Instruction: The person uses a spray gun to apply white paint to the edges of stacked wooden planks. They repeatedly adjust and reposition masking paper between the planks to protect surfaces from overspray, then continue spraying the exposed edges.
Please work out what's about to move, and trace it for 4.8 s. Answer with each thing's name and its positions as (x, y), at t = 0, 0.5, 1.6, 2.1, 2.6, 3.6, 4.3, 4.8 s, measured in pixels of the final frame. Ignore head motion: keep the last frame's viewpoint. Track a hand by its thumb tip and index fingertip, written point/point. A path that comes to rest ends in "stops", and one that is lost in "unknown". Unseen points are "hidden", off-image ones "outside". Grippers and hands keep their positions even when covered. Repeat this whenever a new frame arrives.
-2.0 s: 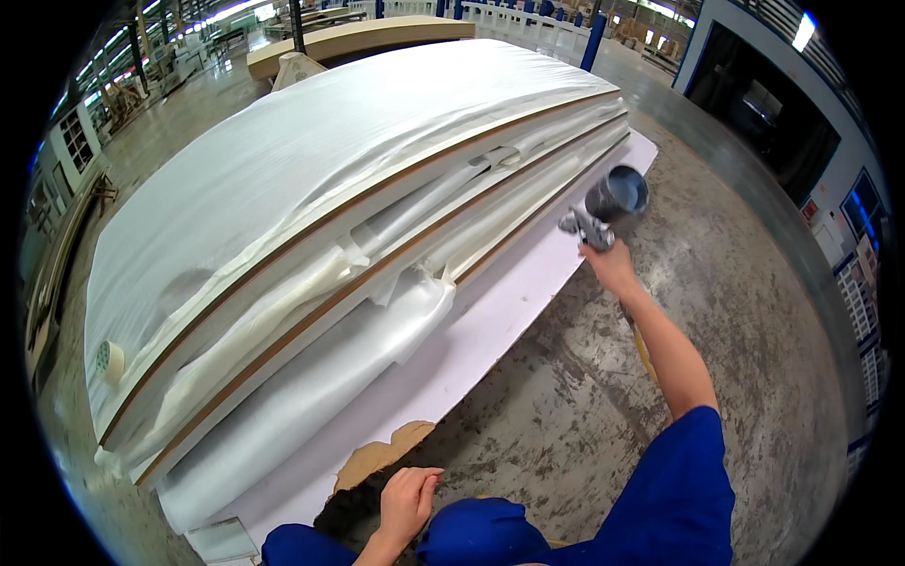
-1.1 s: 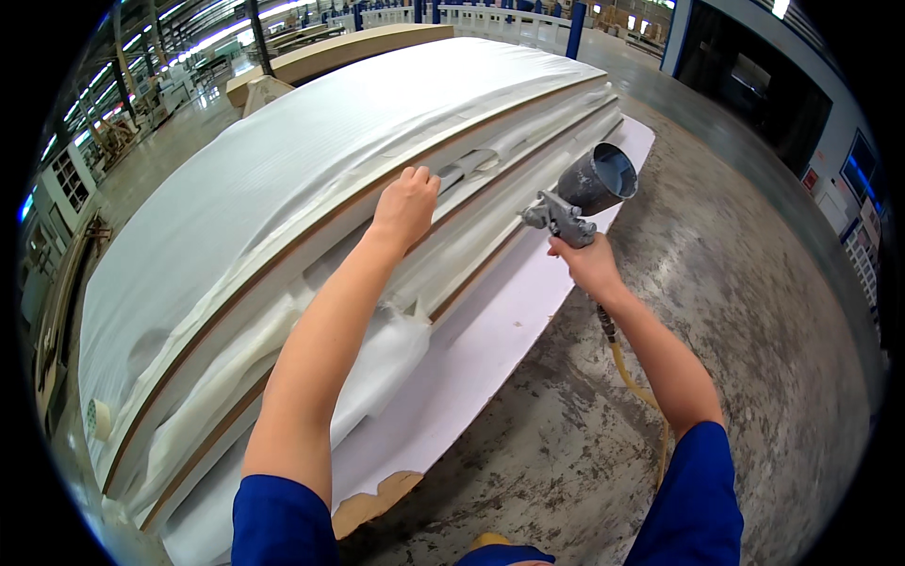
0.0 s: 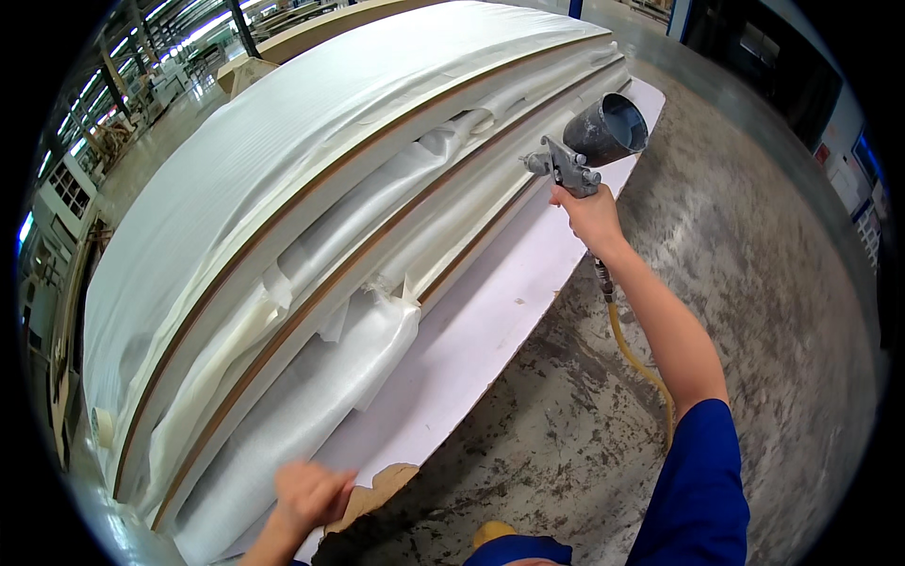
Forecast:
gray spray gun with paint cup: (583, 154) (553, 141) (524, 150) (508, 156) (497, 163) (458, 191) (430, 208) (412, 226)
left hand: (350, 475)/(349, 477) outside/(291, 564) outside outside outside outside outside outside
right hand: (557, 191)/(561, 205) (527, 177)/(532, 193) (498, 191)/(507, 206) (487, 202)/(498, 218) (477, 212)/(489, 230) (445, 247)/(460, 263) (423, 272)/(437, 284) (404, 291)/(420, 303)

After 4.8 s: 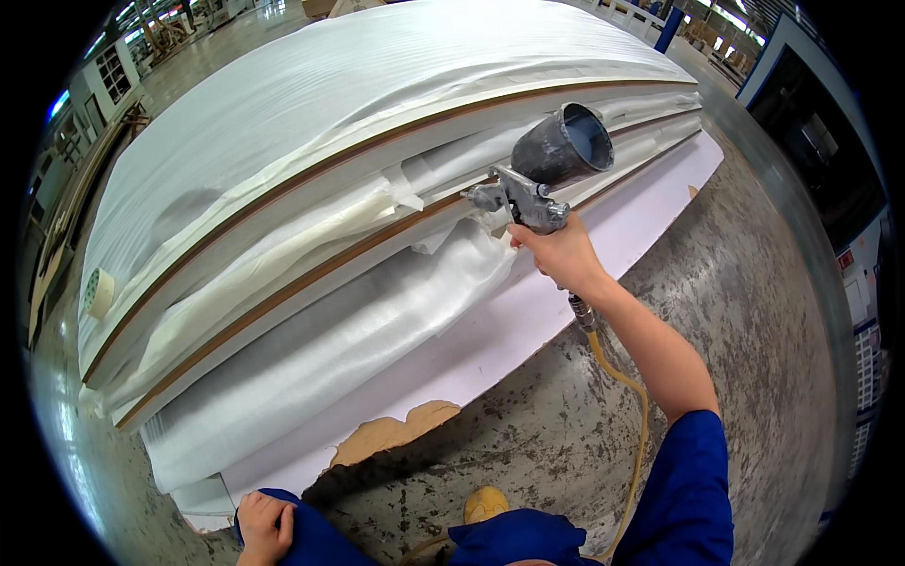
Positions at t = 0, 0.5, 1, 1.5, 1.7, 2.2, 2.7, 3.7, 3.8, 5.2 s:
gray spray gun with paint cup: (540, 177) (536, 180) (566, 171) (594, 158) (603, 157) (622, 147) (638, 141) (641, 125) (635, 125) (598, 137)
right hand: (514, 230)/(521, 246) (510, 233)/(517, 250) (542, 213)/(549, 231) (567, 197)/(574, 214) (577, 192)/(581, 210) (595, 181)/(599, 196) (611, 170)/(615, 185) (621, 157)/(629, 167) (618, 161)/(624, 168) (583, 182)/(594, 195)

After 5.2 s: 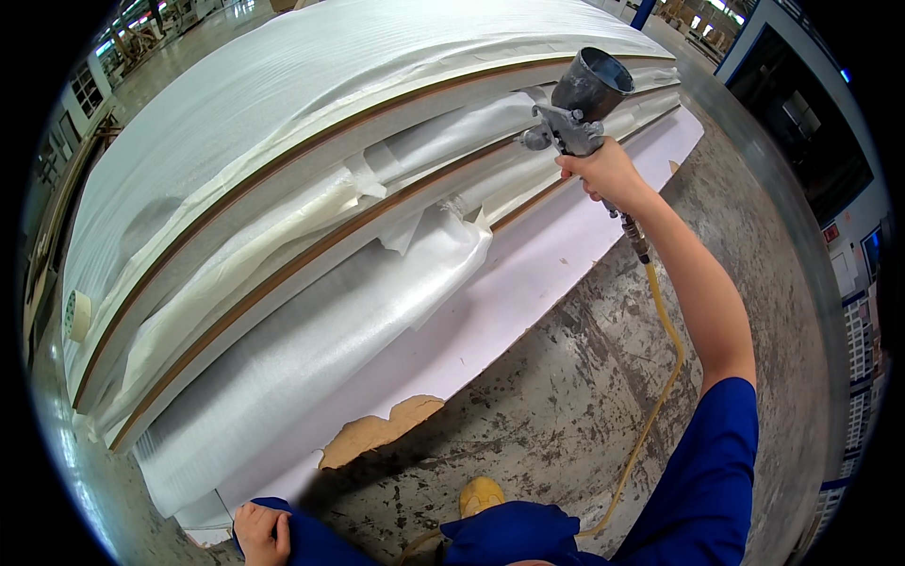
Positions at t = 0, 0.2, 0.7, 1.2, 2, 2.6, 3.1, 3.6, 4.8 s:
gray spray gun with paint cup: (574, 113) (568, 116) (553, 120) (534, 128) (504, 140) (557, 259) (542, 409) (535, 408) (616, 353)
white masking paper sheet: (450, 136) (450, 136) (450, 136) (450, 136) (450, 136) (450, 136) (463, 127) (469, 126) (489, 122)
left hand: (283, 517)/(281, 516) (282, 517)/(281, 516) (283, 517)/(282, 517) (285, 518)/(283, 519) (287, 519)/(288, 523) (278, 472)/(278, 468) (435, 191)/(436, 153) (445, 177)/(438, 167) (405, 174)/(433, 160)
right hand: (559, 160)/(572, 174) (554, 162)/(568, 177) (540, 171)/(554, 185) (523, 180)/(538, 194) (497, 198)/(513, 208) (531, 309)/(535, 300) (523, 443)/(528, 423) (520, 441)/(522, 422) (595, 395)/(599, 380)

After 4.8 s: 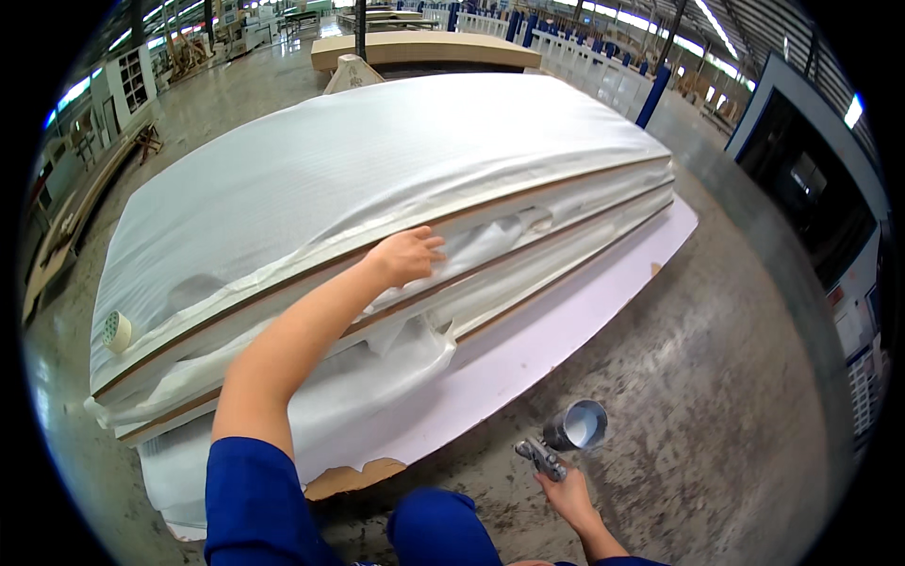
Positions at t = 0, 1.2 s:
gray spray gun with paint cup: (560, 441) (545, 323)
right hand: (536, 474)/(544, 462) (508, 351)/(516, 374)

